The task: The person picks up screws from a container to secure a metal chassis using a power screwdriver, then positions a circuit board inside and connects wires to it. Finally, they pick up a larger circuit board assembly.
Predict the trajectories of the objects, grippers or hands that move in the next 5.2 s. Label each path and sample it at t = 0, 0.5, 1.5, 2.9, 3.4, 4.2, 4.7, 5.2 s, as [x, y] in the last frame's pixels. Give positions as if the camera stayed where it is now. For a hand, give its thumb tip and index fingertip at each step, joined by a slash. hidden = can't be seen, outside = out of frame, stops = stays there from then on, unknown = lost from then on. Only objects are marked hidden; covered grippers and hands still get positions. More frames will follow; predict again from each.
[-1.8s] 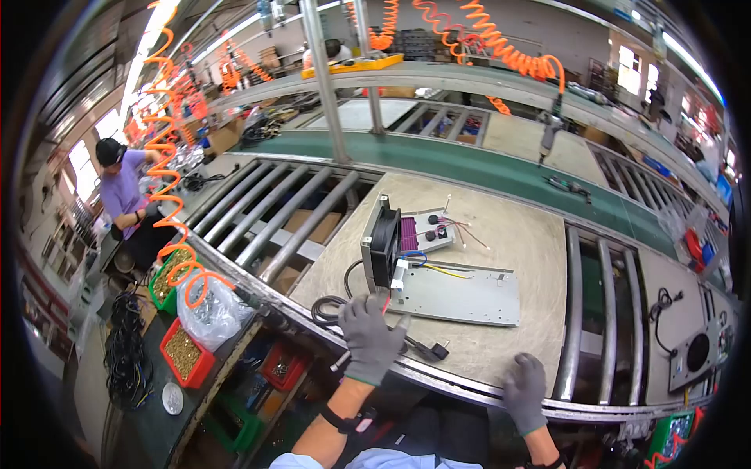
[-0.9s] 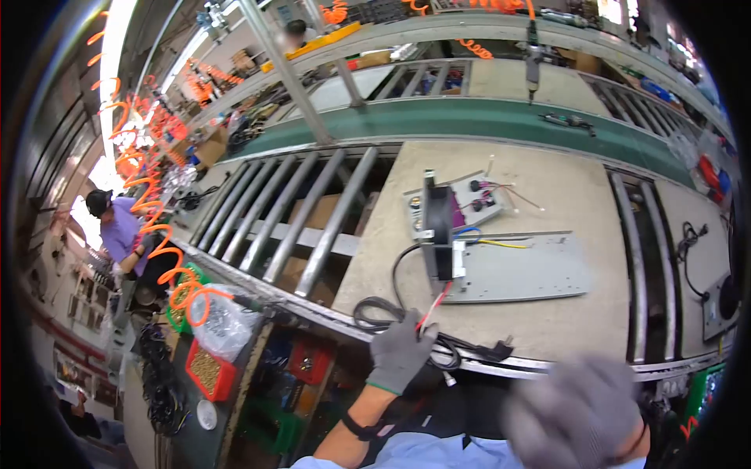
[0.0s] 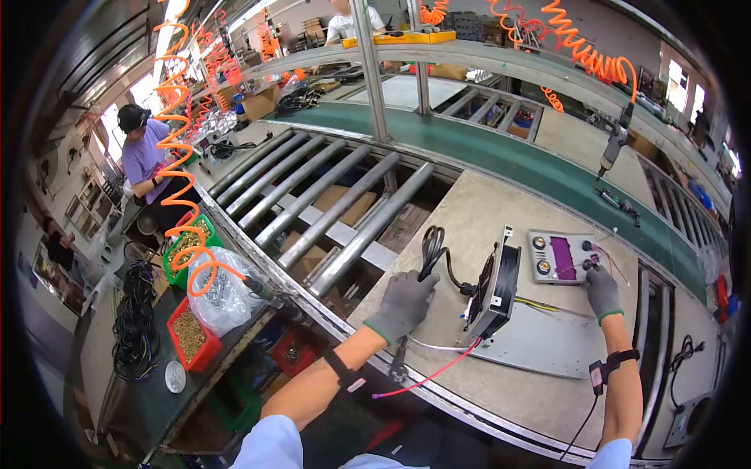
grey metal chassis with fan: [526, 328] [519, 327] [522, 378] [533, 365] [538, 382] [524, 361] [526, 352] [526, 353]
black power cord: [432, 253] [379, 290] [455, 267] [460, 265] [439, 264] stops
grey and purple control panel: [563, 258] [587, 263] stops
left hand: [428, 292]/[433, 278] [454, 375]/[453, 357] [428, 295]/[435, 271] [423, 306]/[410, 279] [286, 356]/[280, 344] [197, 343]/[195, 338] [199, 344]/[198, 337] [182, 331]/[183, 327]
right hand: [589, 282]/[588, 274] [533, 380]/[543, 370] [563, 409]/[584, 403] [501, 368]/[516, 326] [506, 374]/[510, 336] [550, 390]/[568, 362] [552, 381]/[570, 354] [566, 389]/[583, 362]

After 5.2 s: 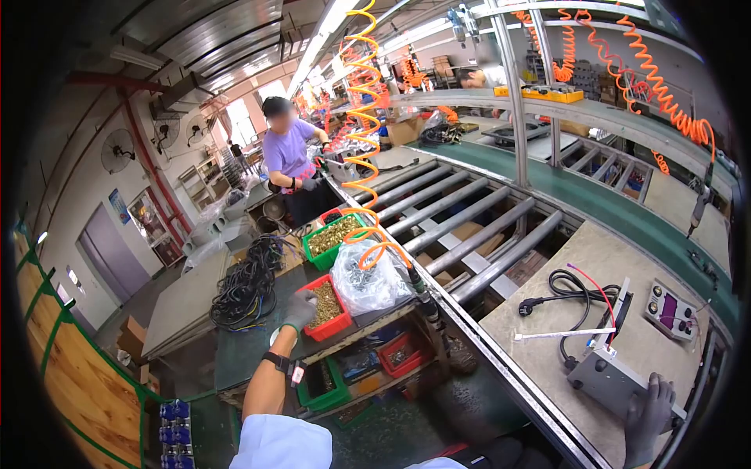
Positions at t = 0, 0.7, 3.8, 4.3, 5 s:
left hand: [315, 300]/[316, 297] [591, 428]/[594, 425] unknown
right hand: [639, 403]/[657, 375] [641, 432]/[662, 408] unknown

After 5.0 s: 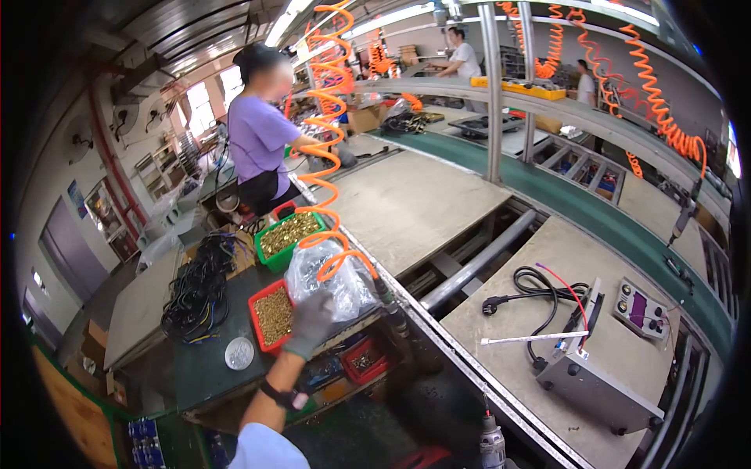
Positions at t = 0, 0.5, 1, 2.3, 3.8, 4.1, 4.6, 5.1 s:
silver power screwdriver with red hose: [492, 446] [505, 454] [521, 460] outside [605, 462] [606, 462] [602, 463] outside
left hand: [336, 306]/[334, 303] [317, 282]/[316, 279] [309, 277]/[314, 272] [595, 420]/[601, 416] [635, 398]/[630, 397] [637, 400]/[628, 397] [639, 396]/[630, 392] [578, 431]/[581, 429]

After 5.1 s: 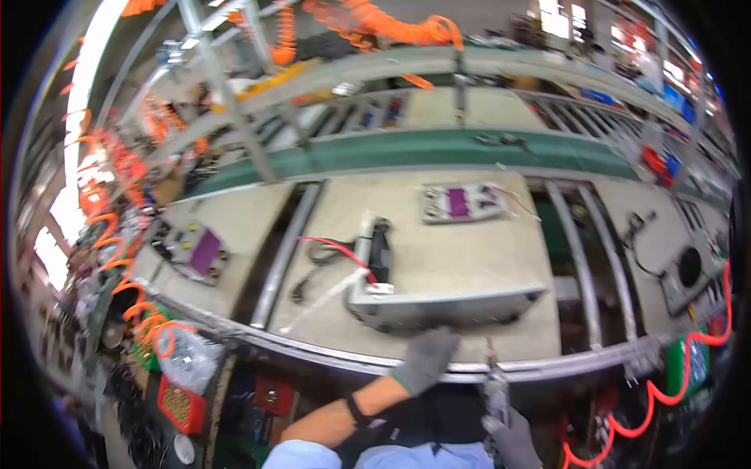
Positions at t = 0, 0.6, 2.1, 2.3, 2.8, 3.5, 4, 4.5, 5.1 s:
silver power screwdriver with red hose: [496, 396] [490, 393] [451, 419] [453, 413] [459, 395] [466, 389] [428, 379] [414, 374] [417, 373]
left hand: [452, 348]/[454, 344] [454, 342]/[458, 337] [424, 363]/[426, 367] [426, 354]/[431, 359] [413, 343]/[419, 333] [393, 346]/[399, 335] [414, 280]/[410, 283] [418, 293]/[417, 296] [417, 296]/[413, 298]
right hand: [487, 419]/[487, 416] [481, 421]/[484, 421] [449, 445]/[453, 437] [449, 441]/[452, 435] [452, 423]/[456, 422] [455, 415]/[460, 416] [417, 407]/[422, 411] [399, 402]/[402, 409] [404, 400]/[403, 405]

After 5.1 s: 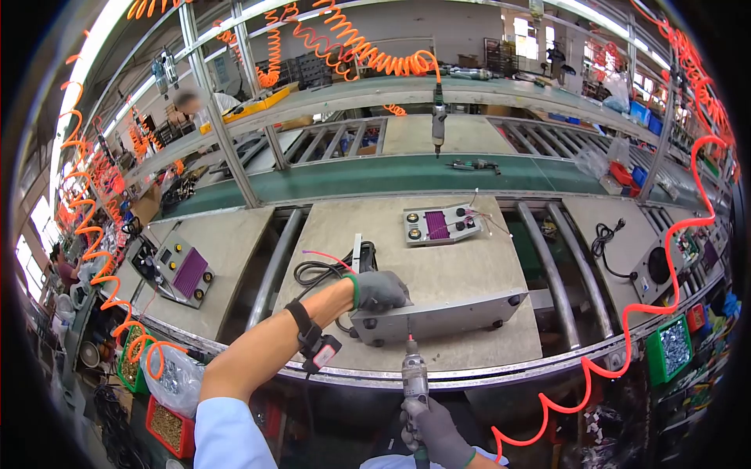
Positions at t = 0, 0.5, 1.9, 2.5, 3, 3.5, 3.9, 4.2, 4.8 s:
silver power screwdriver with red hose: [414, 379] [453, 394] [434, 424] [456, 407] [441, 394] [426, 385] [420, 387] stops
left hand: [408, 310]/[403, 312] [428, 311]/[426, 304] [396, 378]/[399, 383] [419, 360]/[415, 355] [403, 354]/[403, 346] [422, 294]/[417, 295] [398, 316]/[399, 313] [399, 318]/[398, 317] [398, 321]/[396, 320]
right hand: [405, 404]/[403, 410] [444, 416]/[447, 419] [440, 447]/[441, 443] [451, 431]/[456, 430] [437, 415]/[441, 418] [419, 407]/[423, 411] [411, 407]/[412, 412] [416, 405]/[415, 409] [408, 407]/[408, 413]

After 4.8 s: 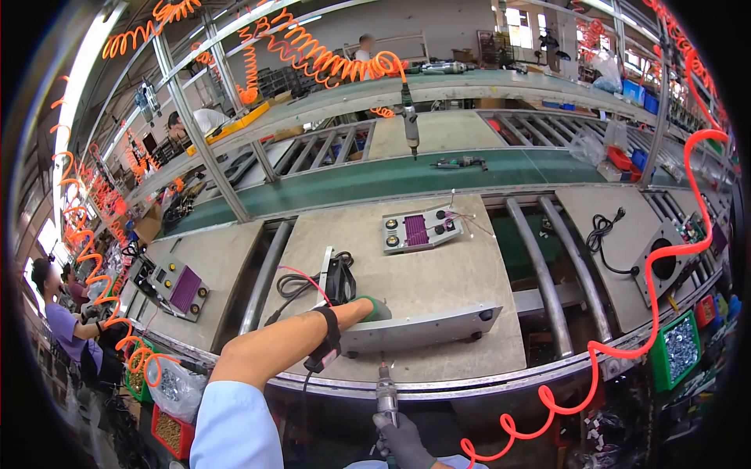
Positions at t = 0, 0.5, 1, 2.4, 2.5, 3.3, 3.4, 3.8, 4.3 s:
silver power screwdriver with red hose: [387, 399] [436, 416] [446, 421] [450, 396] [449, 396] [447, 392] [447, 392] [447, 408] [443, 408]
left hand: [376, 330]/[377, 329] [414, 328]/[412, 324] [408, 364]/[410, 361] [403, 363]/[399, 356] [407, 350]/[404, 345] [431, 320]/[433, 317] [432, 321]/[435, 319] [429, 339]/[437, 338] [428, 337]/[428, 338]
right hand: [374, 418]/[378, 424] [423, 440]/[430, 439] [437, 443]/[444, 440] [441, 417]/[445, 421] [440, 416]/[445, 420] [436, 412]/[440, 418] [436, 413]/[439, 417] [437, 429]/[439, 430] [435, 424]/[434, 429]

